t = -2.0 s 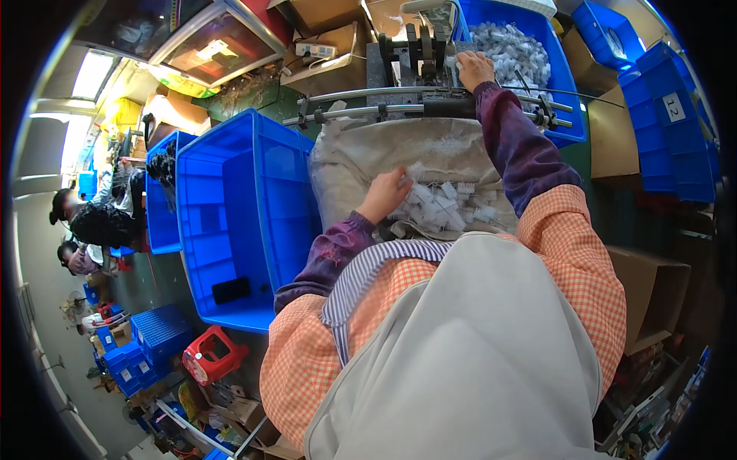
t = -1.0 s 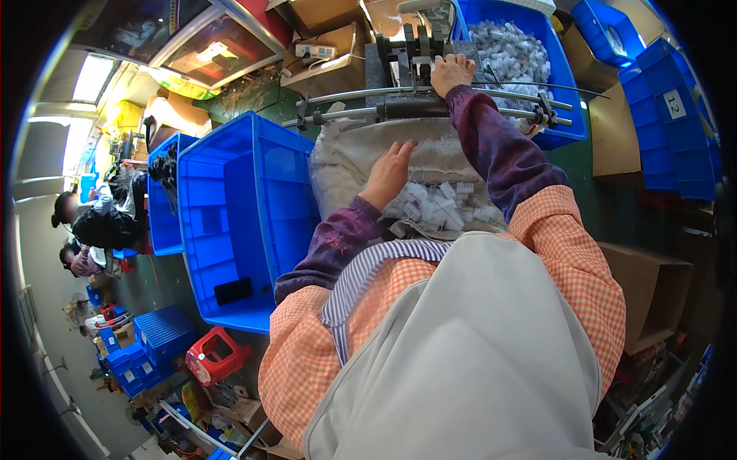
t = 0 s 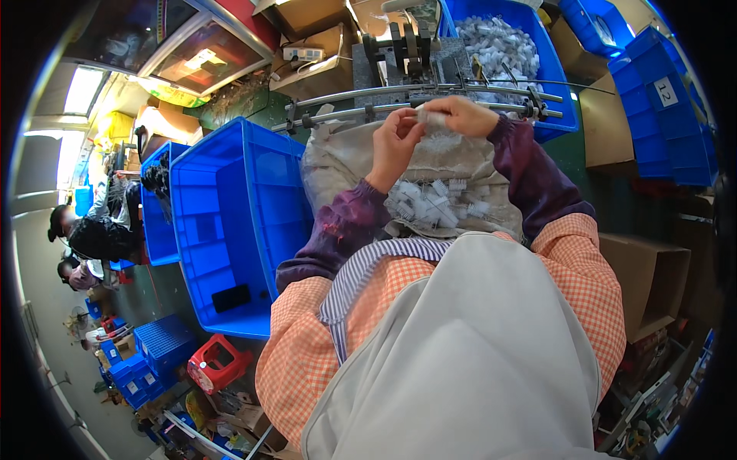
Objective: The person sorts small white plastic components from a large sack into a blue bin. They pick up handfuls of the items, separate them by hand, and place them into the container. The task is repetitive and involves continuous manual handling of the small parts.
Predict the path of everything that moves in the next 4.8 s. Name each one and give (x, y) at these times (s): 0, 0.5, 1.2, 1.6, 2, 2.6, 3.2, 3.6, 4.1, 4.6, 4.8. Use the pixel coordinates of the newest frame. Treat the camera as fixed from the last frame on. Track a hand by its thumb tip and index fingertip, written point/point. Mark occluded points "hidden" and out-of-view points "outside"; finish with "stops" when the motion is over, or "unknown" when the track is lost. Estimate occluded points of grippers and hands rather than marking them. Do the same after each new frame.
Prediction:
sliding machine carriage with black sleeve: (440, 101) (436, 104) (437, 104) (398, 106) (438, 104) stops
small white bristle brush: (430, 117) (435, 57) (438, 56) (409, 59) (441, 57) (499, 76) hidden hidden hidden hidden hidden
small white bristle brush: hidden hidden hidden hidden hidden hidden (417, 172) (459, 77) (441, 58) stops
left hand: (423, 126)/(416, 113) (415, 208)/(414, 196) (396, 164)/(395, 161) (393, 162)/(379, 147) (376, 166)/(376, 160) (365, 147)/(367, 141) (431, 228)/(443, 218) (393, 182)/(388, 158) (390, 165)/(392, 151) (386, 164)/(383, 156) (385, 163)/(383, 155)
right hand: (432, 111)/(423, 107) (440, 57)/(440, 53) (447, 66)/(453, 59) (422, 67)/(426, 62) (452, 64)/(454, 59) (499, 75)/(501, 65) (423, 179)/(415, 184) (462, 83)/(459, 76) (449, 60)/(447, 54) (444, 58)/(444, 53) (452, 62)/(459, 57)

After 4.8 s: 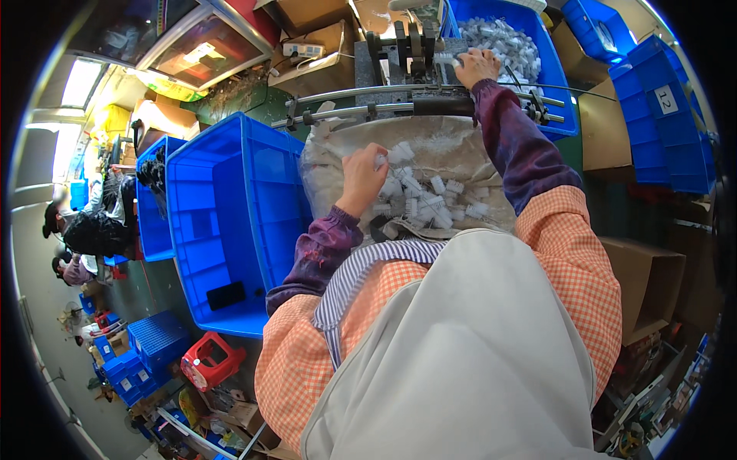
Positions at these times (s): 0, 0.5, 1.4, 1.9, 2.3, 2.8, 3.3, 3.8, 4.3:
sliding machine carriage with black sleeve: (441, 105) (403, 106) (441, 105) (442, 106) (442, 106) (441, 105) (402, 107) (444, 102) (444, 102)
small white bristle brush: (443, 58) (412, 57) hidden hidden hidden hidden hidden hidden hidden
small white bristle brush: (381, 160) (381, 155) (406, 136) (444, 60) (442, 59) (443, 59) (412, 57) (449, 58) hidden
small white bristle brush: hidden hidden hidden (397, 156) (402, 158) (401, 156) (394, 154) (407, 146) (441, 116)
left hand: (386, 162)/(384, 154) (387, 154)/(386, 147) (417, 132)/(415, 125) (400, 154)/(400, 147) (403, 158)/(405, 154) (402, 157)/(405, 151) (403, 149)/(407, 142) (405, 139)/(408, 134) (431, 120)/(426, 107)
right hand: (455, 63)/(462, 58) (425, 65)/(430, 61) (442, 119)/(432, 109) (451, 60)/(448, 56) (448, 60)/(447, 55) (454, 64)/(461, 60) (425, 64)/(430, 61) (468, 59)/(468, 58) (443, 113)/(433, 108)

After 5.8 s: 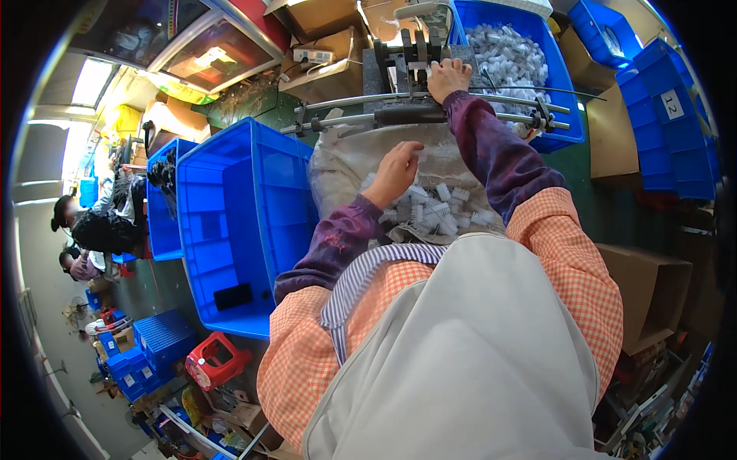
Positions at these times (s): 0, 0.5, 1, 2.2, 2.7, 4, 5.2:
sliding machine carriage with black sleeve: (408, 115) (448, 114) (448, 114) (446, 115) (420, 115) (449, 112) (435, 113)
small white bristle brush: (419, 66) (461, 63) hidden hidden hidden hidden hidden
small white bristle brush: (417, 155) (429, 143) (450, 101) (447, 65) (426, 67) hidden hidden
small white bristle brush: hidden hidden hidden hidden (433, 151) (455, 69) (438, 65)
left hand: (414, 158)/(420, 148) (423, 148)/(424, 141) (439, 140)/(432, 120) (416, 164)/(423, 151) (429, 154)/(430, 141) (423, 172)/(414, 151) (423, 155)/(426, 139)
right hand: (433, 73)/(438, 70) (478, 63)/(482, 61) (452, 101)/(446, 95) (453, 68)/(453, 63) (437, 72)/(442, 68) (458, 73)/(455, 68) (448, 74)/(454, 68)

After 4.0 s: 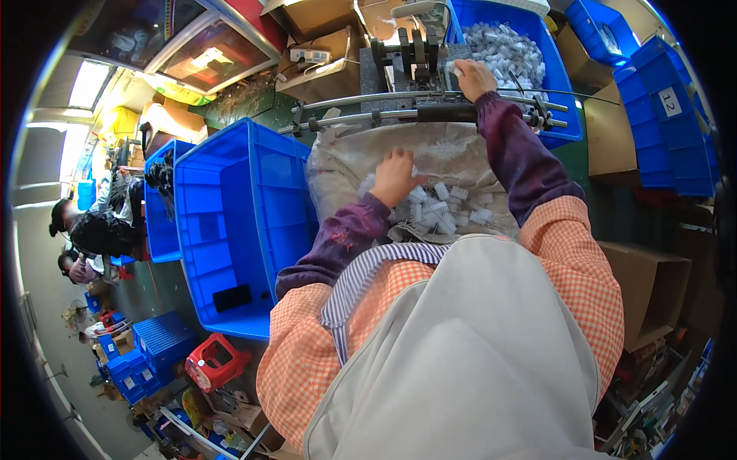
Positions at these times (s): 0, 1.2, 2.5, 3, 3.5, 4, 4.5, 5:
sliding machine carriage with black sleeve: (446, 112) (432, 113) hidden (442, 112) (443, 114) (406, 114) (447, 114) (447, 114)
small white bristle brush: (451, 68) (434, 65) hidden hidden hidden hidden hidden hidden
small white bristle brush: hidden (423, 147) (439, 114) (442, 65) (445, 65) (415, 65) (457, 61) hidden
small white bristle brush: hidden hidden hidden hidden (418, 153) (412, 148) (429, 145) (448, 101)
left hand: (420, 171)/(411, 151) (420, 154)/(423, 139) (434, 130)/(422, 119) (415, 186)/(412, 179) (419, 155)/(416, 146) (409, 145)/(410, 137) (425, 145)/(422, 134) (444, 145)/(438, 131)
right hand: (454, 72)/(451, 67) (444, 73)/(450, 67) (445, 115)/(433, 104) (448, 67)/(446, 63) (455, 70)/(459, 65) (428, 72)/(433, 67) (478, 63)/(478, 61) (453, 100)/(446, 95)

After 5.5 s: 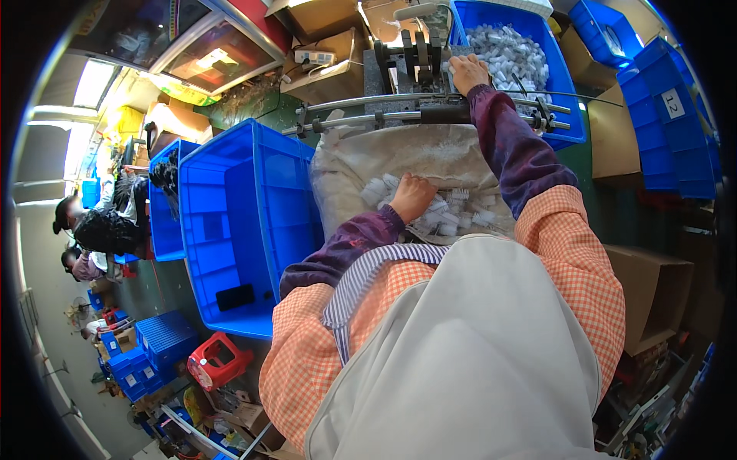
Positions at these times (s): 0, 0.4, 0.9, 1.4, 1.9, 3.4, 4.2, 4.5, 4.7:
sliding machine carriage with black sleeve: (447, 115) (446, 114) (408, 115) (449, 112) (444, 115) (446, 114) (447, 114) (441, 113) (409, 115)
small white bristle brush: (447, 67) (449, 67) (418, 66) (452, 65) hidden hidden hidden hidden hidden
small white bristle brush: hidden hidden hidden (449, 154) (462, 119) (447, 67) (451, 65) (443, 66) (418, 66)
left hand: (428, 198)/(427, 194) (420, 195)/(419, 194) (414, 175)/(413, 174) (427, 160)/(428, 163) (449, 140)/(457, 145) (426, 178)/(423, 170) (423, 171)/(420, 162) (425, 164)/(422, 154) (426, 164)/(423, 153)
right hand: (452, 68)/(451, 64) (458, 72)/(463, 67) (432, 73)/(437, 69) (469, 71)/(469, 68) (483, 104)/(470, 95) (451, 67)/(451, 63) (457, 69)/(462, 63) (450, 74)/(457, 70) (434, 73)/(439, 70)

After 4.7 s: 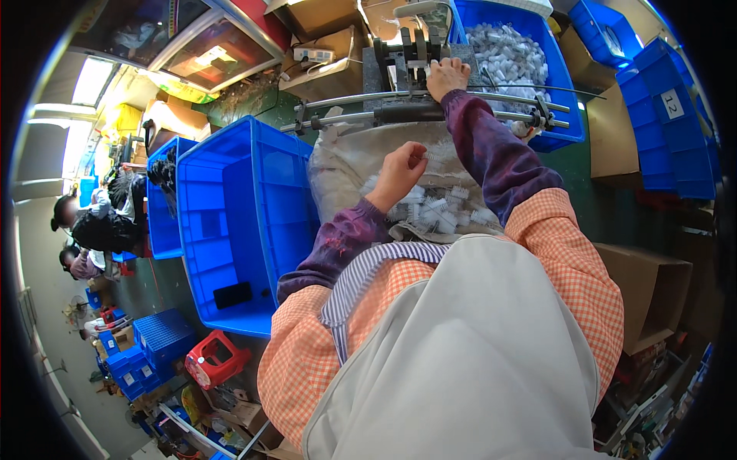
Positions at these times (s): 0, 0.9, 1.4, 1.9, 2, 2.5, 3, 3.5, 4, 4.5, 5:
sliding machine carriage with black sleeve: (408, 113) (448, 111) (447, 112) (444, 111) (445, 111) (440, 111) (428, 112) (446, 111) stops
small white bristle brush: (428, 159) (477, 86) (452, 67) (445, 65) (445, 64) (443, 64) (432, 65) (493, 61) hidden hidden hidden
small white bristle brush: hidden hidden hidden hidden hidden (410, 168) (424, 166) (427, 155) (437, 120) (445, 65) (445, 64)
left hand: (425, 162)/(421, 151) (437, 130)/(435, 123) (417, 208)/(417, 192) (410, 191)/(415, 187) (413, 186)/(418, 182) (414, 152)/(412, 145) (423, 163)/(427, 163) (455, 191)/(463, 184) (468, 186)/(476, 173) (406, 196)/(398, 184) (411, 181)/(405, 175)
right hand: (432, 71)/(437, 68) (479, 92)/(474, 77) (457, 69)/(455, 66) (449, 67)/(448, 62) (448, 66)/(447, 61) (452, 72)/(459, 68) (444, 72)/(448, 68) (501, 61)/(503, 57) (437, 118)/(434, 121) (452, 66)/(450, 64) (450, 64)/(446, 62)

